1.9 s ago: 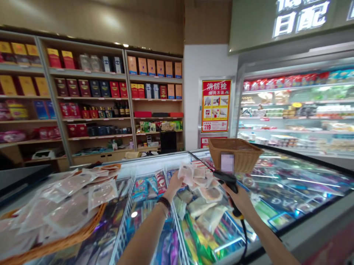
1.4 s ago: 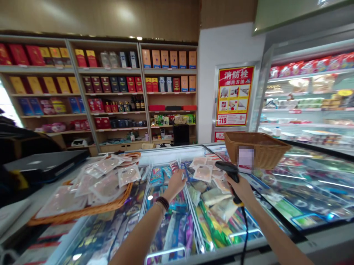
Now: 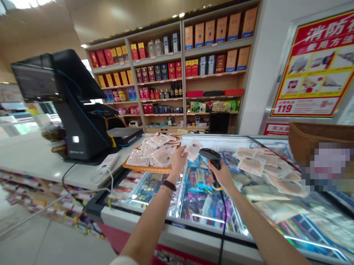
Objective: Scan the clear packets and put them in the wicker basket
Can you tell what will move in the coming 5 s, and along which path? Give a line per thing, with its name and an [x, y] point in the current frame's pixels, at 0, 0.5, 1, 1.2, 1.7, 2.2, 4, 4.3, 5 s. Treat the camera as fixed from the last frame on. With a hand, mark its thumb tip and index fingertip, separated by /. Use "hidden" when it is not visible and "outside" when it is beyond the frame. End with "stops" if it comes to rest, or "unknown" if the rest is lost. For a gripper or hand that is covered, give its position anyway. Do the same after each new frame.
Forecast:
black handheld barcode scanner: [212, 157] [215, 157] [213, 158] [220, 158] [300, 168] [330, 180] [216, 155] [219, 156] [215, 158]
clear packet with beige pad: [193, 150] [198, 156] [198, 156] [198, 155] [233, 147] [246, 155] hidden hidden hidden
clear packet with beige pad: [161, 156] [161, 156] [161, 156] [161, 156] [161, 156] [161, 156] [186, 148] [189, 150] [196, 155]
left hand: [186, 153]/[186, 147] [195, 158]/[193, 157] [195, 159]/[193, 157] [197, 158]/[193, 157] [233, 149]/[226, 148] [247, 166]/[250, 163] [177, 146]/[175, 141] unknown
right hand: [206, 161]/[211, 167] [207, 162]/[213, 169] [207, 163]/[212, 171] [213, 161]/[219, 169] [289, 169]/[295, 181] [313, 179]/[323, 193] [210, 158]/[214, 165] [212, 159]/[218, 167] [210, 162]/[216, 170]

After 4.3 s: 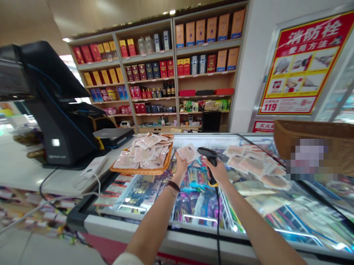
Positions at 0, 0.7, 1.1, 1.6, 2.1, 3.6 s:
black handheld barcode scanner: [210, 155] [206, 157] [214, 155] [253, 162] [308, 172] [199, 157]
clear packet with beige pad: [180, 151] [188, 154] [187, 153] [221, 144] [245, 152] hidden

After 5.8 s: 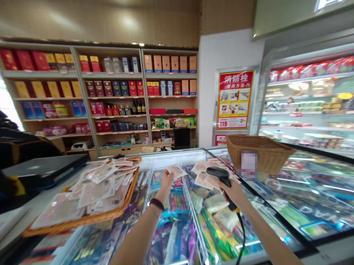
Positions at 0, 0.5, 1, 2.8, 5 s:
black handheld barcode scanner: [221, 175] [254, 184] [215, 171] [187, 179] [245, 176]
clear packet with beige pad: hidden hidden hidden [167, 179] [198, 171]
right hand: [215, 180]/[222, 188] [247, 188]/[254, 198] [208, 175]/[214, 184] [182, 185]/[189, 192] [237, 180]/[243, 188]

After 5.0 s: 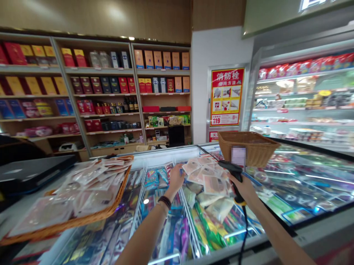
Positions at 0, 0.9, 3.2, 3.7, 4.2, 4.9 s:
black handheld barcode scanner: [233, 170] [165, 176] [206, 170] [247, 177] [210, 170] [158, 179]
clear packet with beige pad: hidden [88, 177] [161, 171] [190, 166] hidden hidden
left hand: [183, 174]/[183, 166] [93, 177]/[82, 177] [162, 171]/[156, 170] [184, 168]/[180, 164] [165, 173]/[163, 168] [102, 184]/[91, 177]
right hand: [226, 174]/[232, 182] [158, 183]/[166, 187] [200, 176]/[207, 184] [240, 180]/[247, 190] [204, 176]/[210, 184] [152, 187]/[159, 193]

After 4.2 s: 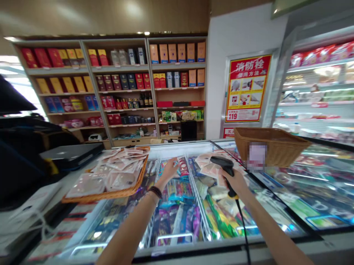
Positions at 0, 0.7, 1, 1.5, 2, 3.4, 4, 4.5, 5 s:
black handheld barcode scanner: [225, 164] [173, 168] [177, 168] [177, 168] [178, 167] [186, 165] [254, 169] [245, 168] [188, 160]
clear packet with beige pad: hidden hidden hidden [117, 166] [135, 161] [168, 164] [196, 157] [204, 160] hidden
left hand: [179, 164]/[177, 160] [125, 168]/[116, 161] unknown
right hand: [218, 169]/[224, 178] [168, 175]/[174, 181] [171, 174]/[177, 179] [172, 174]/[177, 179] [173, 174]/[178, 178] [179, 172]/[186, 178] [244, 172]/[252, 182] [236, 172]/[243, 180] [181, 164]/[188, 170]

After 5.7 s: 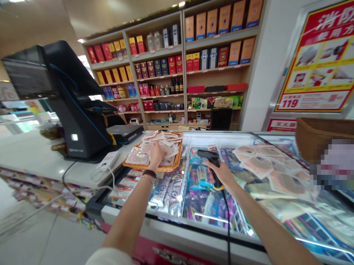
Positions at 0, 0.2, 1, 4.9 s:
black handheld barcode scanner: [211, 157] [210, 158] [240, 155] [216, 152]
clear packet with beige pad: [165, 150] [167, 152] [207, 152] hidden
left hand: [164, 152]/[158, 141] [162, 150]/[161, 147] [202, 152]/[198, 152] [182, 146]/[181, 148]
right hand: [204, 161]/[211, 169] [203, 162]/[210, 169] [230, 158]/[237, 166] [209, 157]/[216, 164]

